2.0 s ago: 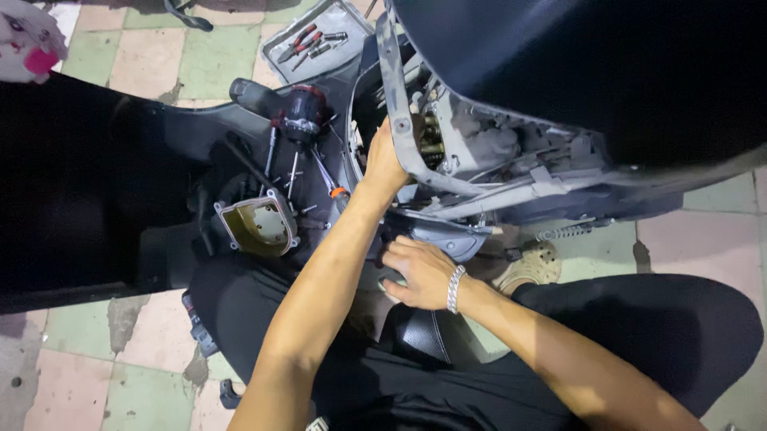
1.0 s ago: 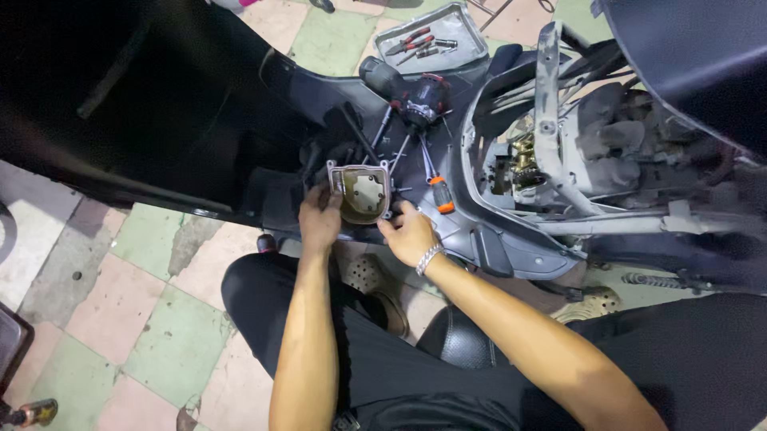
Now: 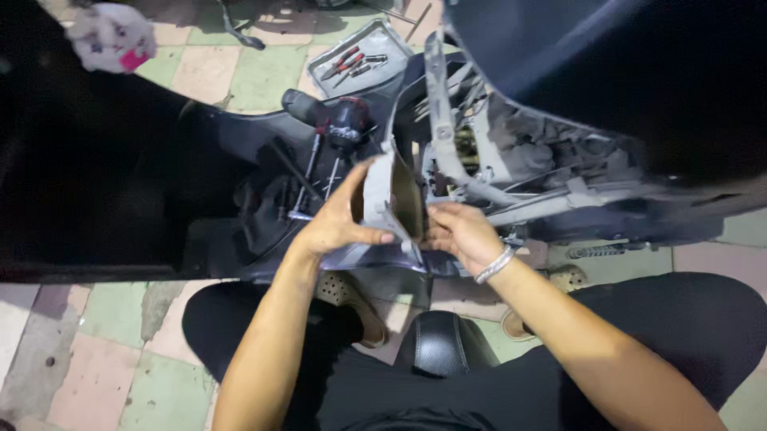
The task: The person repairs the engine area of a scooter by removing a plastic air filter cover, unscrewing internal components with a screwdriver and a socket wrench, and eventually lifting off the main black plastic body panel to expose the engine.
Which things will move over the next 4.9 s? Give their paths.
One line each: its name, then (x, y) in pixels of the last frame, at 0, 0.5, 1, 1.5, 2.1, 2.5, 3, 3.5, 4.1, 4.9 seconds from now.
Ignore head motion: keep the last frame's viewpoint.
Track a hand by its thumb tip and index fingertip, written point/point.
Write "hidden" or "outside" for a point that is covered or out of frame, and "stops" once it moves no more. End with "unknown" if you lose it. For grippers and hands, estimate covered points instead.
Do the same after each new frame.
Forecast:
grey metal valve cover: (393, 201) (420, 149) hidden hidden hidden (436, 133) hidden hidden hidden hidden
left hand: (390, 246)/(390, 158) (442, 196)/(433, 118) (446, 192)/(449, 129) (452, 189)/(445, 120) (450, 192)/(455, 124) (456, 195)/(451, 121) (455, 191)/(459, 118) (456, 191)/(459, 122) (458, 193)/(460, 139) (452, 195)/(452, 167)
right hand: (430, 207)/(422, 211) (408, 263)/(408, 258) (409, 269)/(409, 262) (412, 266)/(412, 260) stops

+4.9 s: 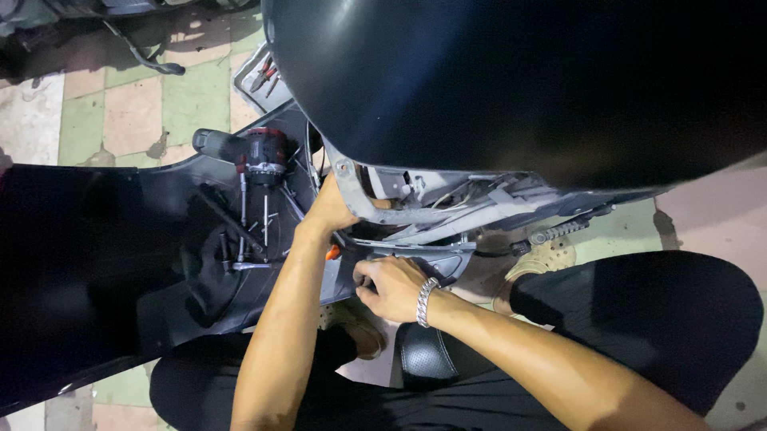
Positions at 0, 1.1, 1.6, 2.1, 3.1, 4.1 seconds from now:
grey metal valve cover: hidden (328, 187) (305, 233) (315, 225) (296, 163) hidden
left hand: (387, 209)/(381, 177) (349, 231)/(298, 145) (259, 212)/(316, 216) (284, 254)/(292, 249) (320, 202)/(248, 130) (391, 187)/(369, 124)
right hand: (359, 291)/(360, 284) (361, 291)/(361, 284) (341, 282)/(352, 239) (346, 250)/(357, 259) (382, 279)/(380, 270) (368, 283)/(380, 280)

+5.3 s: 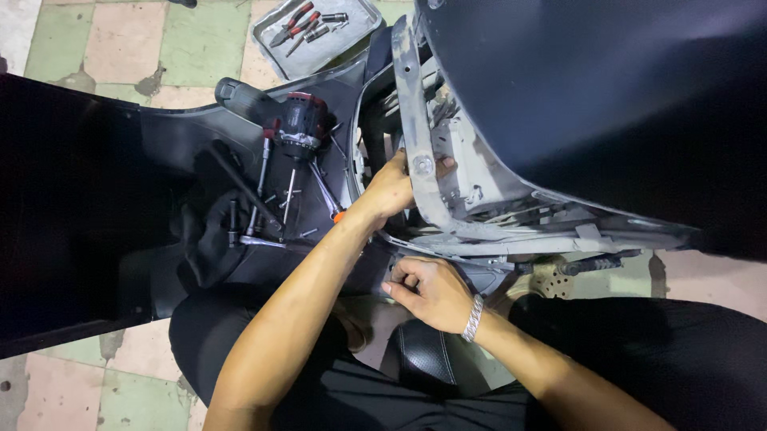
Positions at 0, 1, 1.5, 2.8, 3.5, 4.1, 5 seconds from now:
small silver bolt: (308, 232) (308, 232) hidden (410, 272) (410, 268) (408, 267) (432, 269)
left hand: (449, 165)/(432, 161) (289, 193)/(285, 182) (293, 187)/(289, 180) (427, 138)/(421, 136) (436, 136)/(428, 129) (440, 138)/(431, 134) (437, 141)/(432, 126)
right hand: (387, 288)/(395, 287) (371, 276)/(379, 270) (319, 227)/(310, 217) (399, 230)/(391, 261) (397, 232)/(390, 260) (397, 230)/(388, 258) (416, 241)/(406, 231)

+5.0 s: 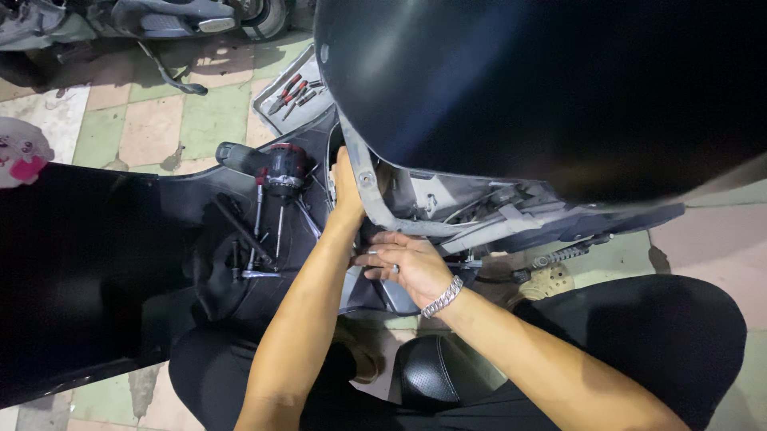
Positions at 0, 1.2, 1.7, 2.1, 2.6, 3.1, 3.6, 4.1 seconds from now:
small silver bolt: (394, 268) hidden hidden (393, 305) hidden hidden hidden hidden
small silver bolt: (373, 251) (375, 243) (384, 266) (381, 262) hidden hidden hidden hidden
left hand: (388, 160)/(381, 149) (392, 155)/(383, 142) (375, 263)/(375, 258) (378, 274)/(379, 264) (390, 213)/(391, 204) (400, 203)/(395, 196) (398, 220)/(402, 193) (398, 219)/(402, 197)
right hand: (380, 248)/(373, 241) (381, 244)/(373, 247) (385, 264)/(384, 265) (396, 261)/(393, 267) (381, 280)/(380, 291) (378, 282)/(372, 288) (379, 281)/(377, 294) (377, 285)/(372, 289)

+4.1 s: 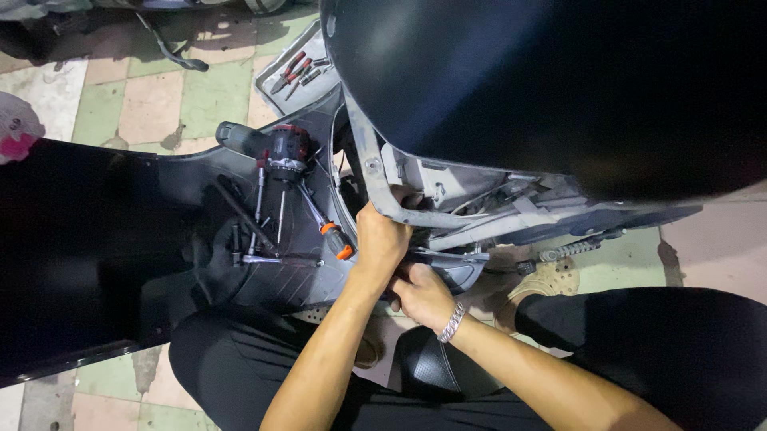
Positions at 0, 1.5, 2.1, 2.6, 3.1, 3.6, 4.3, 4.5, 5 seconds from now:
small silver bolt: hidden (427, 243) (427, 251) (424, 256) (420, 257) (423, 259) (407, 280) hidden hidden
left hand: (405, 210)/(410, 188) (400, 201)/(405, 178) (405, 206)/(415, 181) (409, 205)/(419, 185) (402, 198)/(413, 167) (403, 211)/(414, 189) (405, 292)/(399, 278) (376, 248)/(371, 239) (401, 178)/(395, 179)
right hand: (383, 278)/(377, 281) (411, 222)/(410, 218) (423, 220)/(415, 232) (435, 219)/(415, 229) (436, 221)/(406, 229) (432, 223)/(406, 234) (409, 258)/(396, 246) (413, 252)/(390, 254) (398, 260)/(379, 274)

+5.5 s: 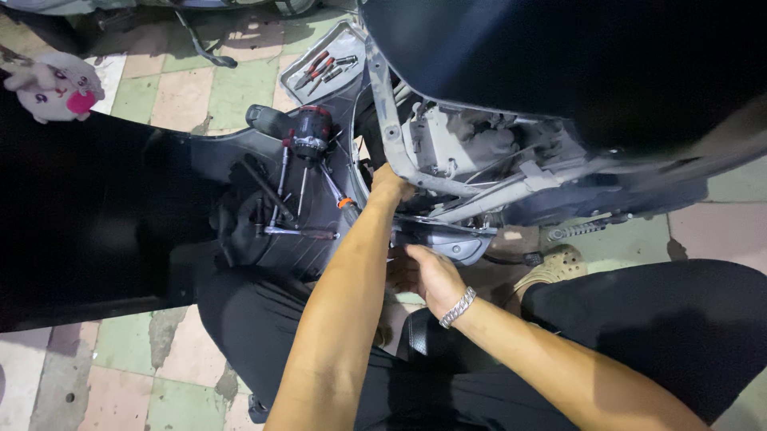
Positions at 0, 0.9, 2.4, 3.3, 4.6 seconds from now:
left hand: (405, 191)/(401, 179) (412, 185)/(416, 182) (397, 183)/(404, 190) (405, 207)/(407, 204) (408, 192)/(411, 197)
right hand: (409, 245)/(390, 256) (414, 251)/(397, 260) (391, 264)/(391, 273) (389, 262)/(390, 266) (399, 269)/(394, 272)

